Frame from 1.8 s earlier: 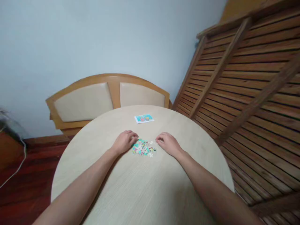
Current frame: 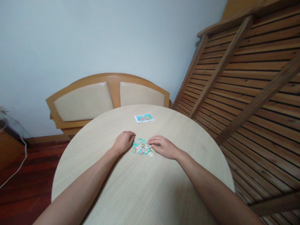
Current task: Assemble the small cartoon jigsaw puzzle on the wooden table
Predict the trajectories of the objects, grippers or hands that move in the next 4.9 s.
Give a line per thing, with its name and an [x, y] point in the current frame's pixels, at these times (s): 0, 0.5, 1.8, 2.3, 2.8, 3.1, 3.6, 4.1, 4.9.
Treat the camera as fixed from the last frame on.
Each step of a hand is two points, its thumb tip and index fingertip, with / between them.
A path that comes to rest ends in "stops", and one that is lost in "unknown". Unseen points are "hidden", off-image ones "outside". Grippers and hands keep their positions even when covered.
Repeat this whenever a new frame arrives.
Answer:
left hand: [133, 137]/[136, 137] [143, 144]/[143, 143] [138, 139]/[139, 140] [139, 141]/[140, 143] [137, 139]/[137, 140] [134, 141]/[136, 142] [140, 148]/[139, 147] [140, 145]/[139, 147] [135, 141]/[135, 143]
right hand: [151, 145]/[146, 145] [153, 143]/[148, 140] [154, 146]/[153, 145] [154, 144]/[151, 143] [158, 147]/[156, 145] [158, 146]/[157, 146] [156, 148]/[155, 148] [151, 151]/[151, 150] [151, 151]/[149, 149]

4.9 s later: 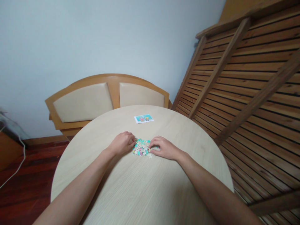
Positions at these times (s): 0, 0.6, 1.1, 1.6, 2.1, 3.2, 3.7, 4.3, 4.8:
left hand: [135, 142]/[134, 144] [142, 147]/[143, 147] [141, 144]/[140, 147] [139, 141]/[140, 144] [138, 142]/[138, 144] [135, 146]/[134, 149] [129, 142]/[131, 144] [142, 153]/[142, 151] [143, 154]/[144, 152]
right hand: [150, 152]/[148, 150] [153, 143]/[152, 142] [151, 147]/[150, 145] [149, 152]/[150, 150] [152, 148]/[153, 148] [152, 146]/[149, 143] [148, 148]/[148, 145] [153, 139]/[154, 140] [152, 147]/[151, 144]

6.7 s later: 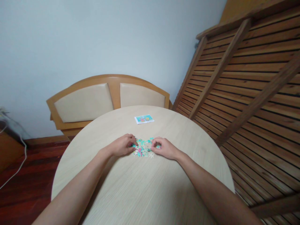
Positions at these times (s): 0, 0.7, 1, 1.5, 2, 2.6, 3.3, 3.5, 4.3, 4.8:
left hand: [135, 148]/[138, 147] [138, 145]/[139, 148] [138, 144]/[139, 147] [142, 144]/[144, 144] [145, 148]/[146, 146] [144, 148]/[146, 147] [144, 145]/[145, 146] [143, 144]/[145, 145] [139, 141]/[141, 141] [138, 143]/[138, 145]
right hand: [151, 149]/[152, 149] [152, 147]/[153, 148] [153, 144]/[154, 146] [150, 150]/[147, 146] [151, 147]/[153, 147] [150, 150]/[149, 146] [150, 146]/[151, 146] [150, 146]/[150, 146] [150, 149]/[147, 146] [150, 149]/[147, 146]

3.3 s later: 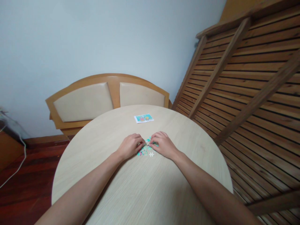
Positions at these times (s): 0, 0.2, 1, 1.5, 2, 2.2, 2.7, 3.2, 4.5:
left hand: [144, 144]/[145, 145] [143, 142]/[144, 144] [139, 140]/[140, 140] [138, 142]/[137, 144] [140, 141]/[141, 142] [140, 141]/[141, 142] [137, 152]/[137, 150] unknown
right hand: [150, 145]/[150, 145] [150, 145]/[149, 145] [149, 147]/[147, 145] [150, 148]/[147, 145] [145, 153]/[144, 150] [145, 153]/[145, 151] [150, 145]/[151, 145] [151, 152]/[150, 150] [150, 153]/[150, 153]

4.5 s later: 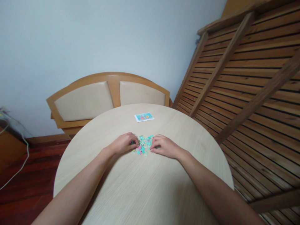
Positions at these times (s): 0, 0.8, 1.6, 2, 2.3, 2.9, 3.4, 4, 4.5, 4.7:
left hand: [138, 146]/[138, 147] [138, 150]/[139, 138] [145, 152]/[145, 137] [140, 141]/[140, 133] [142, 143]/[140, 134] [140, 141]/[139, 133] [144, 148]/[140, 134] [136, 137]/[136, 132] [142, 145]/[140, 134] [139, 141]/[137, 132]
right hand: [150, 151]/[150, 151] [154, 152]/[154, 151] [150, 151]/[148, 141] [145, 153]/[149, 137] [148, 151]/[152, 135] [145, 158]/[143, 142] [149, 149]/[150, 137] [145, 159]/[141, 145] [150, 147]/[150, 137] [149, 151]/[150, 136]

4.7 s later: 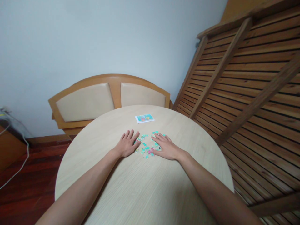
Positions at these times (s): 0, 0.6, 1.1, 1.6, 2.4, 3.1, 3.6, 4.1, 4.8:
pile of small jigsaw pieces: [147, 146] [146, 145] [147, 146] [146, 145] [146, 143] [151, 143] [151, 144] [148, 143] [143, 135]
left hand: [140, 142]/[139, 133] [139, 143]/[138, 134] [139, 147]/[141, 141] [144, 147]/[142, 135] [138, 143]/[138, 135] [143, 146]/[139, 135] [145, 147]/[141, 135] [146, 149]/[143, 136] [136, 141]/[137, 131]

